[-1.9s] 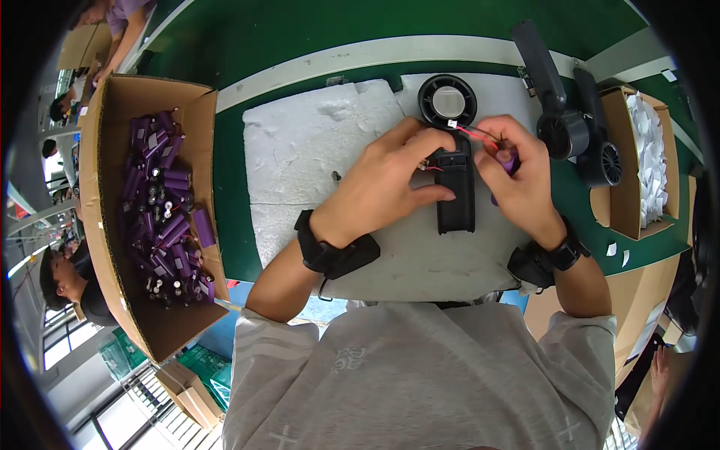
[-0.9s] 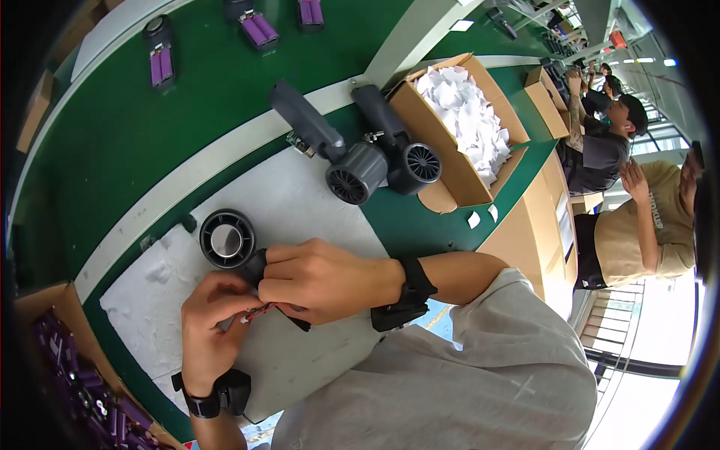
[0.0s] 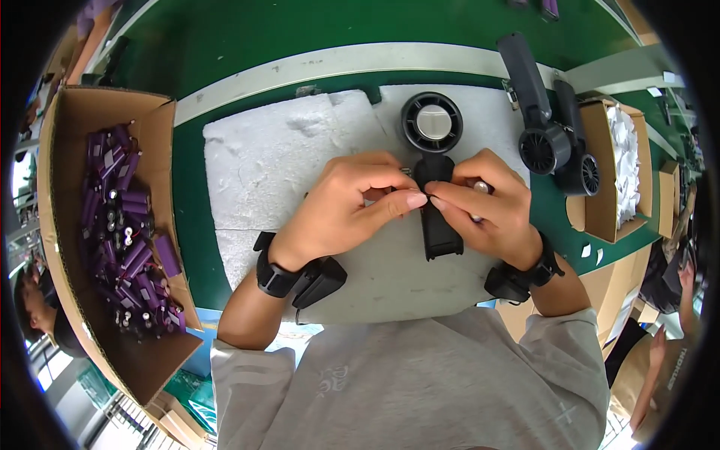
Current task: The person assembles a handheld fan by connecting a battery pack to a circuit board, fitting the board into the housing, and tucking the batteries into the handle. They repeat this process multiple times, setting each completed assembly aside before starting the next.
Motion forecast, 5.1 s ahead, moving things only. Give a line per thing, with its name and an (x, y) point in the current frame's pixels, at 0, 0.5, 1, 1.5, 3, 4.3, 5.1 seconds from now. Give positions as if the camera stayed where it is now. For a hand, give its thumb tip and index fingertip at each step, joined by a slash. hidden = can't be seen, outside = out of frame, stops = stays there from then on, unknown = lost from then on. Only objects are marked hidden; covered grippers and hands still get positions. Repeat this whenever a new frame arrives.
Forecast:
purple battery pack: (480, 191) (477, 204) (471, 210) (472, 209) (470, 194) hidden (484, 192)
small green circuit board: (406, 173) (411, 170) (403, 190) (414, 180) (434, 181) (438, 189) (441, 183)
left hand: (417, 203)/(409, 197) (416, 203)/(421, 197) (406, 203)/(426, 184) (401, 205)/(420, 174) (411, 198)/(424, 174) (412, 201)/(434, 172) (411, 188)/(441, 172)
right hand: (437, 198)/(432, 186) (438, 201)/(436, 190) (432, 205)/(430, 196) (434, 206)/(435, 196) (433, 193)/(441, 163) unknown

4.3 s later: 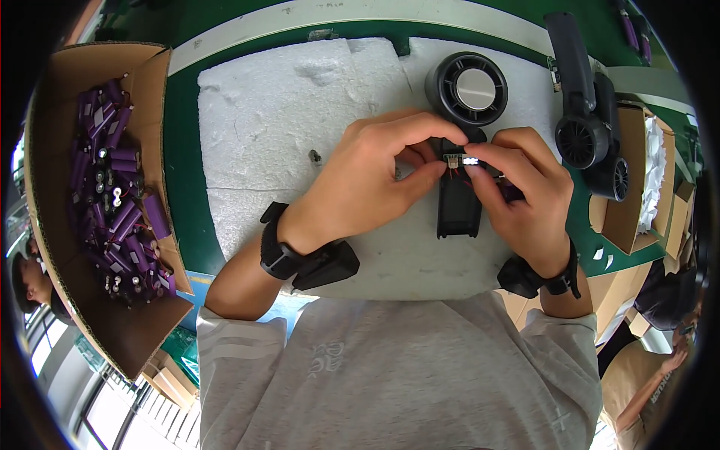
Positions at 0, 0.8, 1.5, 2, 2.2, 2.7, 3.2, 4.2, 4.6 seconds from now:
black handheld fan housing: (462, 144) (463, 146) (433, 118) (435, 121) (433, 121) (435, 121) (438, 120) (438, 125) (432, 118)
purple battery pack: hidden (513, 173) (484, 160) (478, 160) (478, 161) (478, 160) (473, 157) (479, 150) (464, 217)
small green circuit board: (462, 161) (466, 154) (435, 131) (438, 132) (441, 132) (439, 131) (437, 131) (432, 131) (426, 130)
left hand: (430, 170)/(460, 141) (431, 155)/(468, 142) (406, 147)/(444, 122) (417, 148)/(451, 126) (419, 147)/(453, 123) (419, 147)/(451, 122) (414, 148)/(449, 125) (410, 144)/(435, 119) (401, 145)/(425, 119)

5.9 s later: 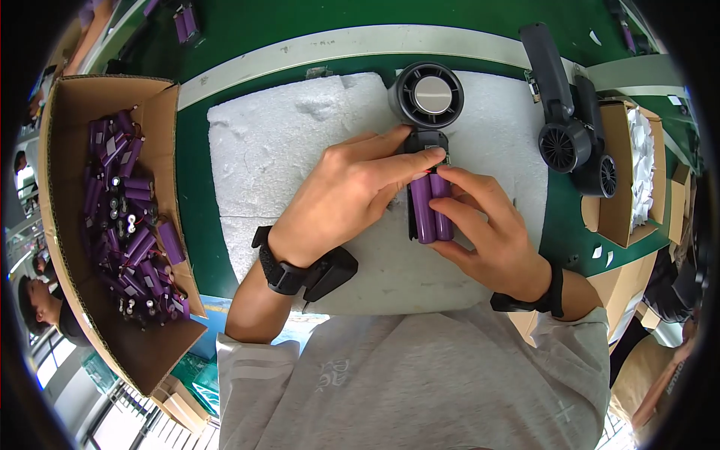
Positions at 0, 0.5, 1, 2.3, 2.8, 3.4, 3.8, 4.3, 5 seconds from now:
black handheld fan housing: (429, 146) (404, 153) (396, 173) hidden outside stops
purple battery pack: (431, 207) (412, 206) (391, 238) hidden outside stops
black handheld fan housing: outside outside outside outside (422, 149) (462, 183) (469, 189) (459, 165) (440, 191)
purple battery pack: (171, 242) (171, 242) (171, 242) (171, 242) (173, 234) (336, 182) (524, 173) (516, 161) (534, 70)
small green circuit board: hidden hidden hidden hidden (406, 113) (434, 207) (432, 192) (431, 175) (430, 180)
left hand: (411, 175)/(438, 150) (420, 199)/(436, 150) (422, 199)/(442, 152) (289, 57)/(274, 38) (185, 221)/(164, 212) (354, 146)/(334, 67) (467, 190)/(482, 132) (436, 197)/(447, 157) (207, 168)/(177, 145)
right hand: (439, 242)/(439, 208) (435, 233)/(445, 215) (436, 233)/(431, 178) outside (474, 156)/(459, 103) (482, 153)/(446, 121) (480, 176)/(492, 133) (474, 160)/(486, 121) (544, 76)/(525, 35)

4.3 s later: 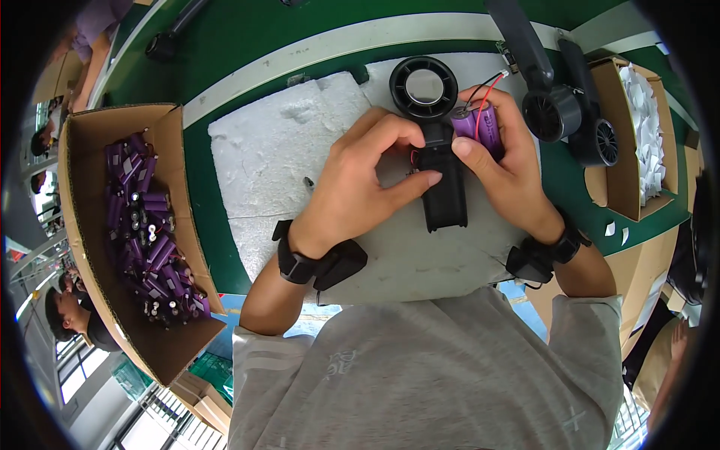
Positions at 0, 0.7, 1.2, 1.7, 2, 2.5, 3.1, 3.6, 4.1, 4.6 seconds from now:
black handheld fan housing: (435, 146) (403, 172) (403, 172) (403, 172) (434, 141) stops
purple battery pack: (478, 130) (491, 36) outside stops
purple battery pack: hidden hidden hidden (426, 162) (504, 124) (476, 167) (470, 179) (473, 174) (485, 171) hidden
small green circuit board: (414, 161) (412, 165) (412, 165) (412, 164) (413, 164) (413, 163) (404, 167) (401, 156) (397, 164) hidden
left hand: (423, 182)/(424, 141) (213, 176)/(184, 159) (173, 186)/(150, 182) (394, 266)/(307, 136) (435, 194)/(435, 119) (413, 173)/(421, 150) (410, 178)/(422, 158) (409, 173)/(419, 162) (411, 180)/(408, 169) (429, 183)/(422, 167)
right hand: (451, 139)/(462, 99) (511, 41)/(490, 5) outside (473, 106)/(413, 109) (459, 126)/(458, 108) (442, 157)/(434, 139) (440, 179)/(438, 167) (438, 171)/(432, 154) (461, 141)/(462, 147) (435, 161)/(441, 145)

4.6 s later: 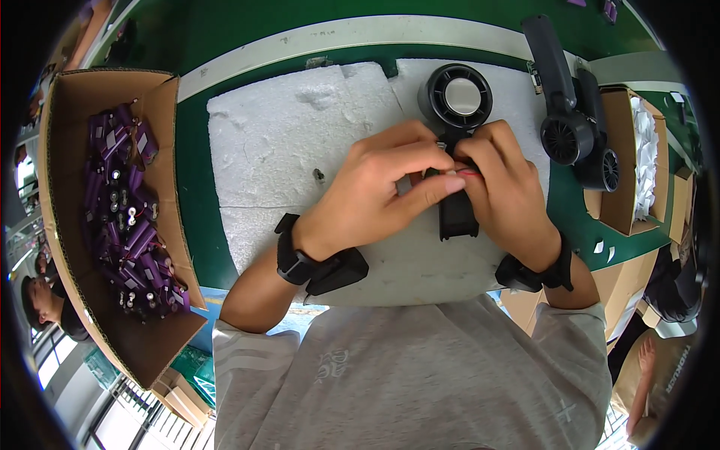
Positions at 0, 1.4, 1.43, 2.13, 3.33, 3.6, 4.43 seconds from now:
purple battery pack: hidden hidden hidden hidden (493, 173) (494, 175) (513, 179)
small green circuit board: hidden (429, 160) (429, 160) (450, 152) (458, 154) (462, 154) (454, 163)
left hand: (449, 190)/(444, 173) (424, 186)/(446, 146) (424, 187)/(446, 146) (425, 174)/(455, 136) (426, 168)/(448, 143) (428, 170)/(448, 150) (432, 184)/(453, 146)
right hand: (453, 168)/(462, 154) (456, 182)/(451, 168) (456, 182)/(451, 168) (464, 171)/(463, 153) (459, 167)/(466, 135) (460, 167)/(466, 137) (464, 170)/(466, 151)

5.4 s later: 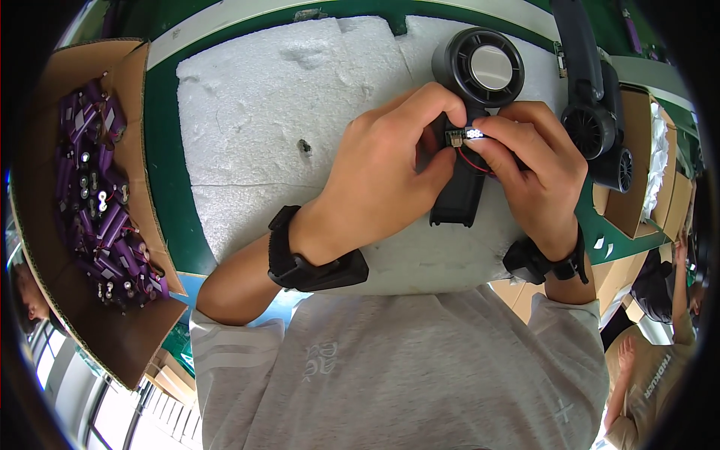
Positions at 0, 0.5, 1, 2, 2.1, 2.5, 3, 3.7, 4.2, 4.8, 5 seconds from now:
black handheld fan housing: (469, 126) (466, 126) (466, 128) (447, 103) (445, 99) (437, 98) (447, 98) (454, 97) (450, 98) stops
purple battery pack: hidden hidden (514, 188) (498, 141) (498, 138) (494, 141) (497, 139) (511, 144) (503, 153) (516, 206) (520, 197)
small green circuit board: (465, 136) (464, 136) (473, 149) (452, 124) (451, 115) (440, 115) (448, 113) (454, 112) (453, 112) (460, 117) (461, 119)
left hand: (442, 153)/(453, 126) (444, 153)/(466, 120) (435, 145)/(475, 131) (421, 134)/(460, 112) (422, 131)/(460, 108) (412, 130)/(453, 109) (421, 126)/(458, 105) (433, 129)/(471, 108) (422, 123)/(461, 101) (438, 144)/(464, 108) (436, 142)/(462, 108)
right hand: (475, 142)/(483, 124) (473, 145)/(483, 124) (483, 202)/(494, 153) (513, 155)/(516, 147) (514, 149)/(518, 140) (503, 153)/(509, 144) (508, 154)/(513, 150) unknown

